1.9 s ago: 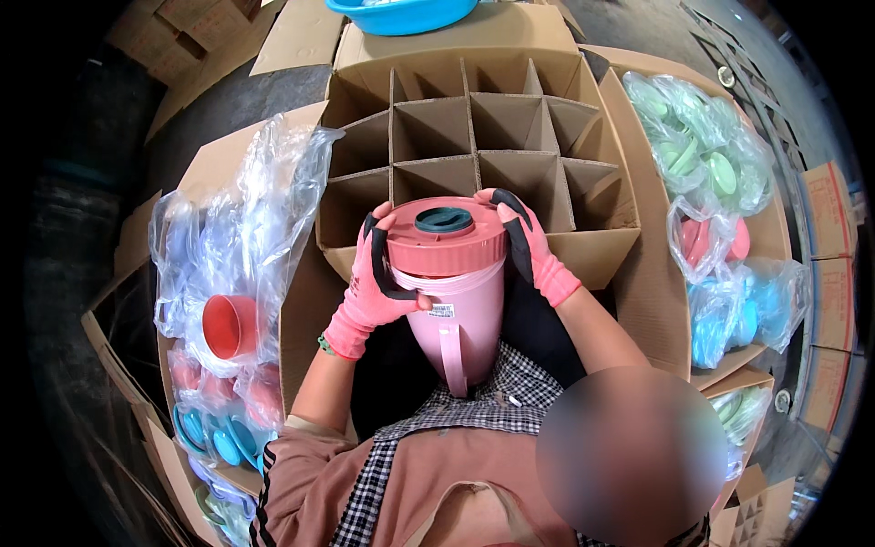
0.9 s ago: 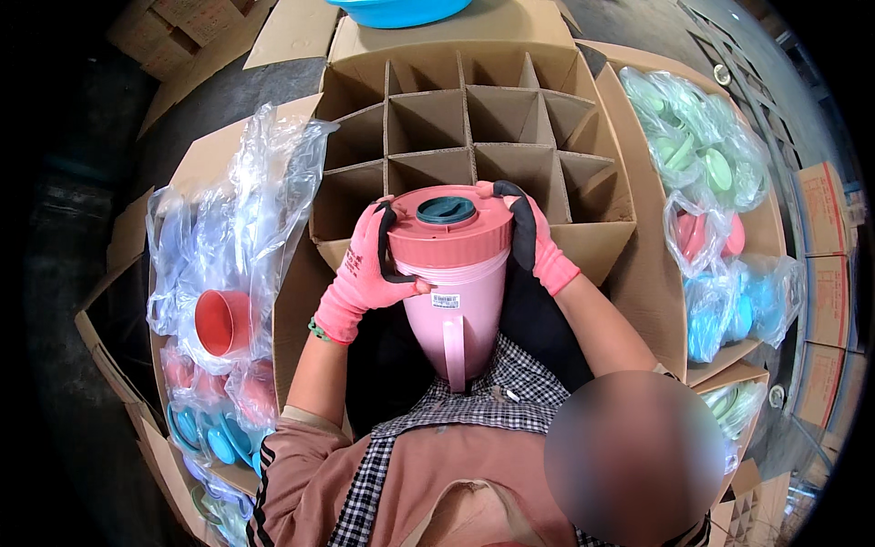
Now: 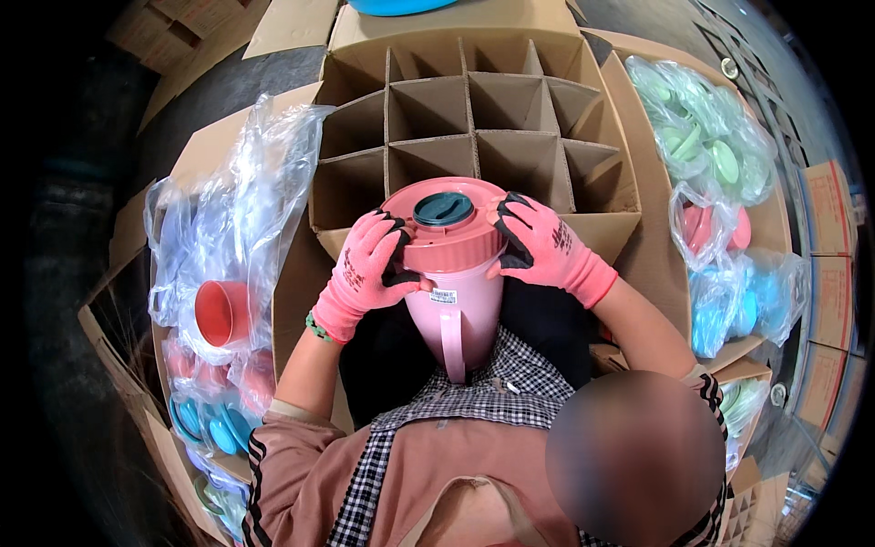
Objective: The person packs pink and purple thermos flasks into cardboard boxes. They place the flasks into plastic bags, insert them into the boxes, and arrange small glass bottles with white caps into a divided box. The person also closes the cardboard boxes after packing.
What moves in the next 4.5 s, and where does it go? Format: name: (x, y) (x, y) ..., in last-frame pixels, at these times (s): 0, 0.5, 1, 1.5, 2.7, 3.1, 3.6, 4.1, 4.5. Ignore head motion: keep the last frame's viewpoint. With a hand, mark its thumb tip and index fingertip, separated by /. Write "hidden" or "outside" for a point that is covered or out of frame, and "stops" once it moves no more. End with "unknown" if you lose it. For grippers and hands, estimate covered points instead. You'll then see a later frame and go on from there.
pink thermos flask: (450, 279) (450, 280) (453, 268) (436, 295) (437, 293) (450, 291) (452, 284) (446, 292) (446, 290)
left hand: (423, 285)/(401, 224) (431, 284)/(416, 236) (384, 212)/(390, 195) (367, 189)/(385, 194) (347, 215)/(364, 190) (380, 231)/(373, 196) (372, 242)/(361, 204) (379, 243)/(372, 200) (367, 226)/(375, 191)
right hand: (494, 273)/(493, 217) (482, 275)/(487, 228) (444, 361)/(451, 367) (464, 413)/(452, 387) (482, 199)/(470, 166) (516, 145)/(482, 152) (517, 156)/(480, 158) (514, 188)/(487, 166) (526, 188)/(494, 176)

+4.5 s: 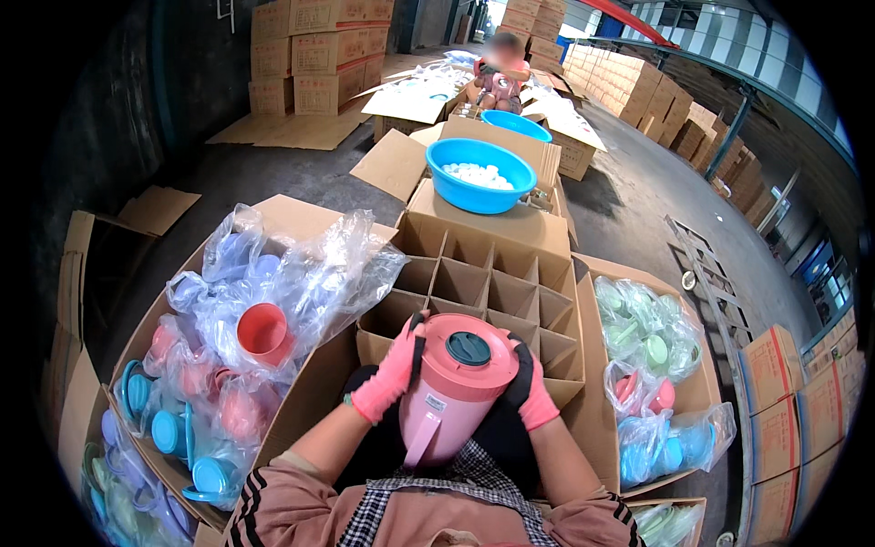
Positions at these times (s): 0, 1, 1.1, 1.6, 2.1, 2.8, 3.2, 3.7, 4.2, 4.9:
left hand: (427, 328)/(430, 315) (425, 338)/(445, 346) (426, 341)/(444, 348) (433, 346)/(450, 357) (429, 348)/(441, 360) (435, 347)/(445, 359) (428, 346)/(440, 359) (429, 343)/(442, 357) (434, 348)/(443, 362) (410, 361)/(425, 361)
right hand: (518, 340)/(499, 331) (476, 374)/(469, 345) (481, 370)/(472, 352) (504, 360)/(493, 356) (479, 357)/(479, 355) (479, 361)/(486, 357) (491, 363)/(488, 359) (460, 348)/(476, 357) (499, 368)/(491, 364) (494, 356)/(500, 349)

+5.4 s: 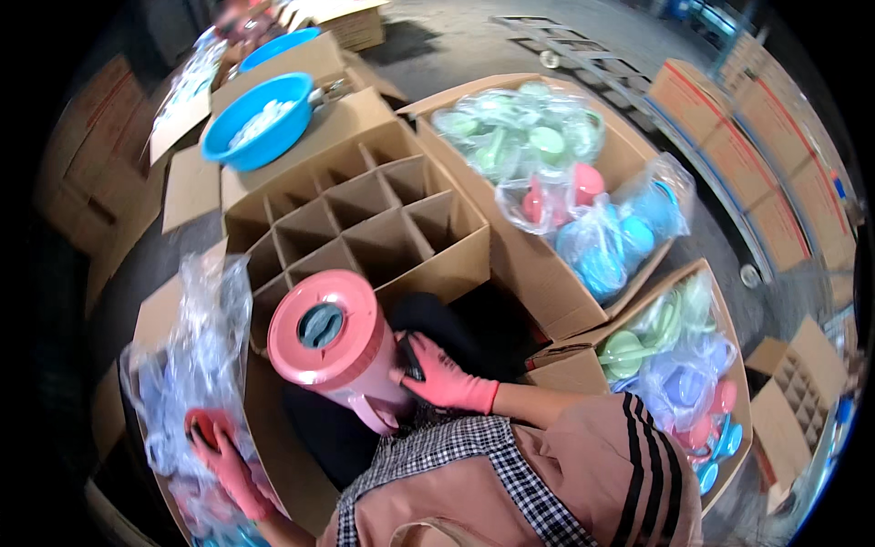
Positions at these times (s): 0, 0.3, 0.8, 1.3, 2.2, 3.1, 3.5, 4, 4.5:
pink thermos flask: (344, 356) (351, 350) (351, 350) (351, 350) (336, 350) (320, 346) (329, 327) stops
coral red cup lid: (211, 431) (211, 426) (216, 429) (233, 428) (230, 438) (247, 431) (345, 411) (323, 378) (340, 414)
clear plastic bag: (208, 324) (208, 324) (208, 324) (208, 324) (221, 337) (210, 324) (250, 332) (260, 327) (268, 320)
left hand: (218, 426)/(198, 420) (221, 432)/(201, 432) (207, 448)/(214, 450) (215, 452)/(218, 446) (205, 456)/(209, 448) (208, 447)/(215, 441) (296, 424)/(287, 417) (284, 440)/(276, 438) (310, 435)/(299, 408)
right hand: (397, 373)/(405, 333) (447, 323)/(443, 318) (324, 517)/(338, 503) (345, 467)/(312, 411) (359, 457)/(343, 430) (352, 450)/(329, 413) (344, 413)/(336, 370) (324, 372)/(321, 362) (338, 408)/(329, 374)

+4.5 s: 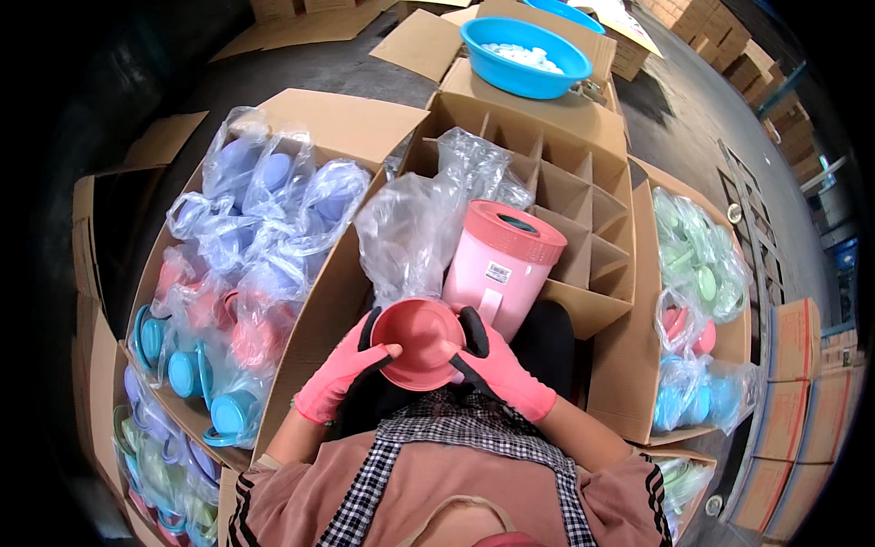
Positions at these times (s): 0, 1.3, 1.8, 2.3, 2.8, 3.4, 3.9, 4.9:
pink thermos flask: (499, 271) (544, 330) (555, 334) (568, 333) (577, 333) (574, 334) (575, 327) (582, 291)
coral red cup lid: (418, 343) (419, 266) (439, 297) (444, 309) (448, 325) (445, 341) (443, 334) (471, 335)
clear plastic bag: (427, 212) (440, 193) (467, 199) (469, 201) (465, 205) (480, 214) (484, 205) (463, 231)
left hand: (392, 344)/(391, 310) (411, 303)/(360, 257) (406, 272)/(423, 270) (413, 283)/(437, 276) (413, 328)/(429, 296) (430, 389)/(422, 293) (440, 339)/(430, 293) (376, 279)/(363, 261)
right hand: (445, 345)/(452, 307) (608, 353)/(631, 332) (581, 363)/(608, 343) (584, 363)/(612, 345) (579, 368)/(601, 344) (579, 361)/(600, 343) (575, 359)/(598, 342) (572, 291)/(578, 281)

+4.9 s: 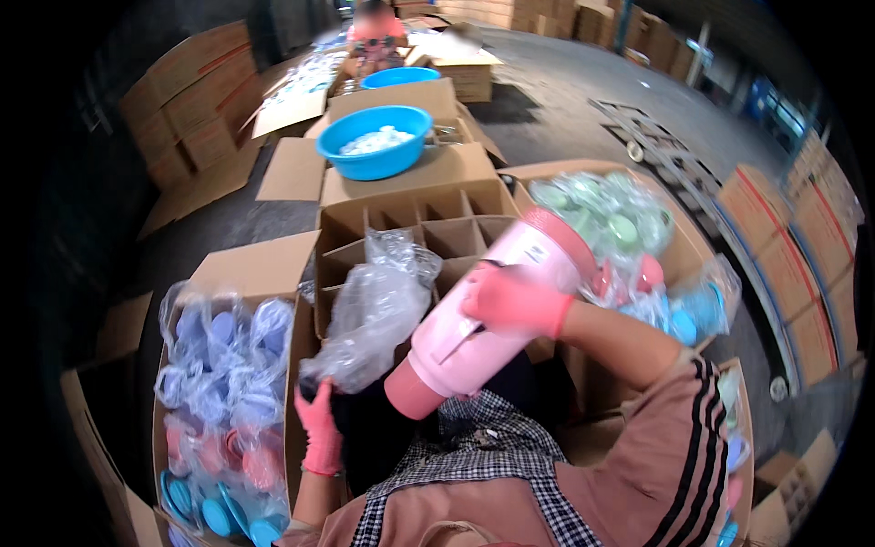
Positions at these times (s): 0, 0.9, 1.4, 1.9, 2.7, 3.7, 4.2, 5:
pink thermos flask: (489, 309) (423, 363) (428, 355) (419, 356) stops
clear plastic bag: (373, 315) (317, 303) (299, 300) (247, 331) (330, 266) (351, 257) (361, 223) (423, 320)
left hand: (325, 380)/(312, 372) (261, 390)/(258, 383) (255, 384)/(248, 374) (204, 455)/(205, 418) (289, 363)/(268, 337) (335, 345)/(298, 312) (274, 251)/(275, 238) (382, 386)/(387, 370)
right hand: (477, 314)/(477, 304) (451, 428)/(452, 419) (450, 422)/(449, 415) (352, 310)/(345, 336) (332, 392)/(314, 380) (357, 328)/(356, 301) (473, 241)/(464, 233) (476, 434)/(469, 419)

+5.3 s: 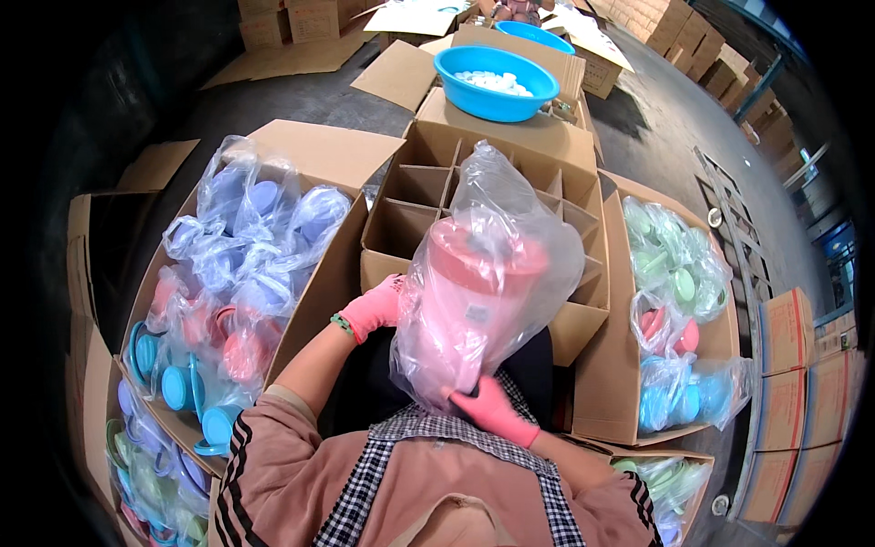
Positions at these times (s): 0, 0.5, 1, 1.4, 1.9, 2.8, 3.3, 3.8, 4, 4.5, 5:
pink thermos flask: (468, 309) (543, 278) (508, 287) (487, 299) (515, 323) (753, 358) (715, 353) (704, 342) stops
coral red cup lid: hidden (473, 403) (470, 406) (462, 411) (460, 416) (770, 387) (731, 346) (710, 337) stops
clear plastic bag: (485, 273) (542, 248) (516, 266) (494, 273) (529, 287) (748, 337) (710, 346) (703, 353) (703, 353) (703, 353) hidden
left hand: (424, 314)/(432, 299) (422, 360)/(430, 352) (406, 387)/(415, 385) (389, 390)/(394, 374) (422, 393)/(429, 356) (412, 307)/(419, 286) (409, 307)/(416, 283) (402, 305)/(408, 281) (401, 306)/(404, 281) (401, 304)/(401, 280) (422, 313)/(423, 296)
right hand: (451, 387)/(460, 364) (591, 325)/(596, 299) (533, 363)/(541, 333) (498, 363)/(504, 337) (486, 365)/(498, 340) (726, 385)/(725, 382) (683, 372)/(682, 374) (687, 373)/(683, 376) (680, 381)/(683, 386) (654, 391)/(668, 400) (665, 353)/(684, 340)

